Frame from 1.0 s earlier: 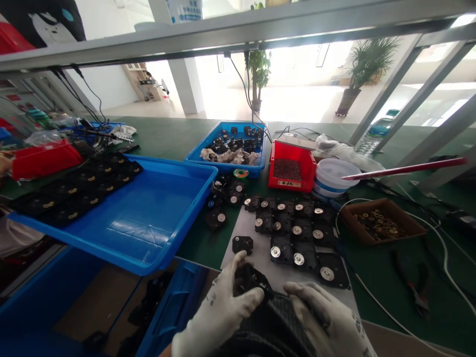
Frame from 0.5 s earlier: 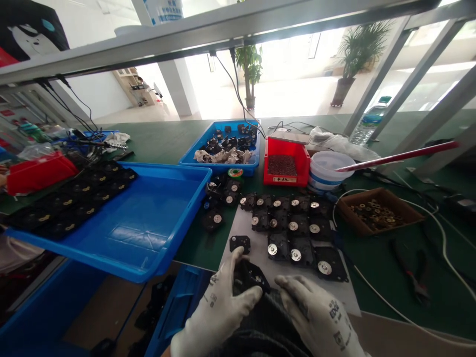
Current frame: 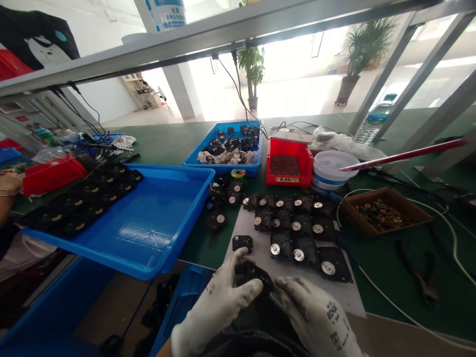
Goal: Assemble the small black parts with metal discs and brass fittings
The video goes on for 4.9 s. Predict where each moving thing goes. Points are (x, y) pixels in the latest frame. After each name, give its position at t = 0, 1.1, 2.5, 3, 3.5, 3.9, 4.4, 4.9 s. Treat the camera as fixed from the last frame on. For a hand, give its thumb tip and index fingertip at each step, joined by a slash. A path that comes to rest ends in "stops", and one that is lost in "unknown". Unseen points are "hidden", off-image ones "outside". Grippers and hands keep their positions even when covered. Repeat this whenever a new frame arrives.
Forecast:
black plastic gear housing with metal disc motor: (253, 278) (227, 278) hidden hidden (271, 278) (282, 290) (283, 298) (281, 292)
left hand: (257, 277)/(246, 247) (221, 291)/(216, 251) unknown
right hand: (289, 285)/(275, 281) (268, 234)/(259, 236) unknown

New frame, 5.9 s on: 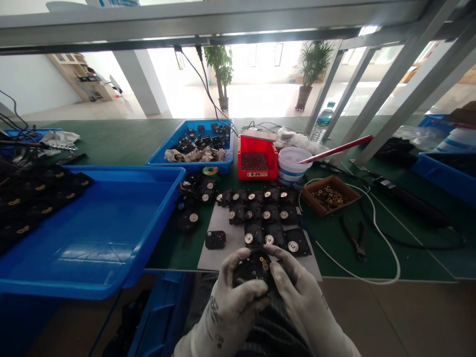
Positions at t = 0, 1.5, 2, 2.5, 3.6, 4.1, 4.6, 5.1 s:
black plastic gear housing with metal disc motor: (254, 271) hidden (242, 241) (245, 257) (204, 270) (192, 249) (194, 241) (204, 252)
flat black plastic cover: (215, 239) (215, 239) (215, 239) (215, 239) (215, 239) (215, 239) (215, 242) (222, 247)
long red-handled brush: (337, 150) (341, 136) (339, 177) (334, 253) (367, 143) (327, 159) stops
right hand: (273, 259)/(262, 248) (328, 130)/(323, 138) unknown

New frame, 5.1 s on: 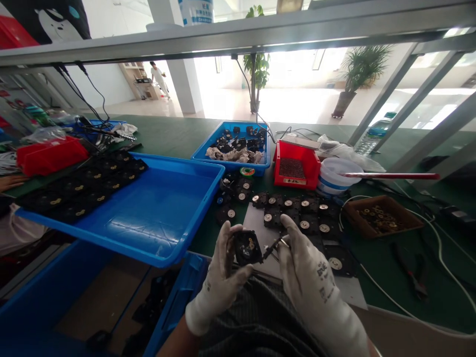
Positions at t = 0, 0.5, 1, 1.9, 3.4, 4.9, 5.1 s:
black plastic gear housing with metal disc motor: (246, 248) (274, 293) (281, 303) (287, 315) (284, 315) (287, 297) (284, 298)
flat black plastic cover: (272, 247) (287, 292) (292, 303) (299, 316) (291, 311) (292, 290) (288, 290)
left hand: (247, 262)/(225, 224) (279, 324)/(264, 250) (290, 346)/(280, 258) outside/(286, 267) (272, 318)/(285, 284) (276, 298)/(276, 271) (272, 288)/(277, 270)
right hand: (279, 247)/(281, 217) (293, 277)/(279, 246) (300, 294)/(284, 257) (303, 309)/(281, 267) (293, 326)/(277, 301) (288, 298)/(283, 307) (288, 314)/(282, 301)

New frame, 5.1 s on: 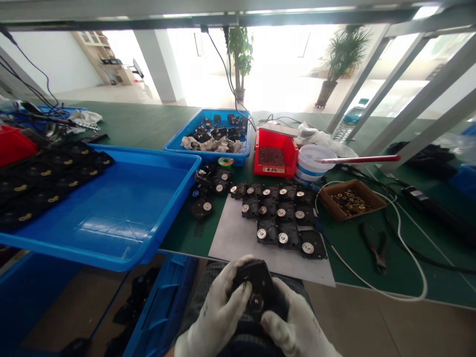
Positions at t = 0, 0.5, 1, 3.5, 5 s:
black plastic gear housing with metal disc motor: (257, 288) (259, 286) (256, 299) (255, 290) (247, 280)
flat black plastic cover: (257, 281) (260, 282) (257, 297) hidden hidden
blue test connector with white cable: (321, 229) (321, 229) (321, 229) (295, 289) (270, 283)
left hand: (246, 279)/(252, 260) (252, 289)/(256, 274) (247, 303)/(260, 281) (256, 288)/(256, 259) (252, 288)/(252, 256)
right hand: (258, 304)/(256, 290) (263, 289)/(260, 280) (266, 312)/(258, 287) (300, 293)/(290, 272) (268, 268)/(263, 276)

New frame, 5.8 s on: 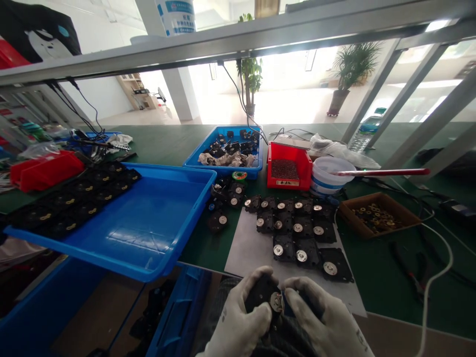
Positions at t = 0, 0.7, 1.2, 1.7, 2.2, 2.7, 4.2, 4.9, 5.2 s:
black plastic gear housing with metal disc motor: (265, 297) (268, 297) (269, 295) (269, 299) (267, 297) (273, 306) (270, 309) stops
blue test connector with white cable: (290, 302) (294, 306) (307, 305) (326, 287) (353, 309) (302, 314) hidden hidden hidden
left hand: (273, 307)/(271, 273) (276, 307)/(276, 273) (277, 304)/(273, 272) (278, 306)/(274, 271) (277, 303)/(271, 269) (282, 316)/(281, 284) (280, 317)/(275, 283) (273, 309)/(273, 281) (274, 311)/(274, 282)
right hand: (284, 286)/(281, 296) (288, 290)/(283, 298) (306, 284)/(295, 295) (331, 263)/(301, 281) (340, 275)/(318, 258) (297, 289)/(285, 265) (293, 300)/(284, 272) (292, 299)/(283, 271) (289, 297)/(282, 271)

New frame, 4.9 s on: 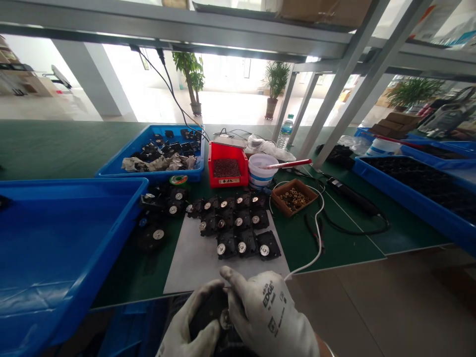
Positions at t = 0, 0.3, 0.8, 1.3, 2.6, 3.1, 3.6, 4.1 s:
black plastic gear housing with metal disc motor: (212, 312) (212, 312) (212, 313) (203, 300) (208, 306) stops
left hand: (216, 311)/(219, 282) (216, 313)/(219, 283) (217, 313)/(221, 283) (209, 297)/(207, 274) (213, 304)/(212, 277) stops
right hand: (231, 293)/(223, 269) (229, 293)/(223, 269) (230, 294)/(225, 271) (247, 324)/(241, 288) (229, 294)/(226, 299) stops

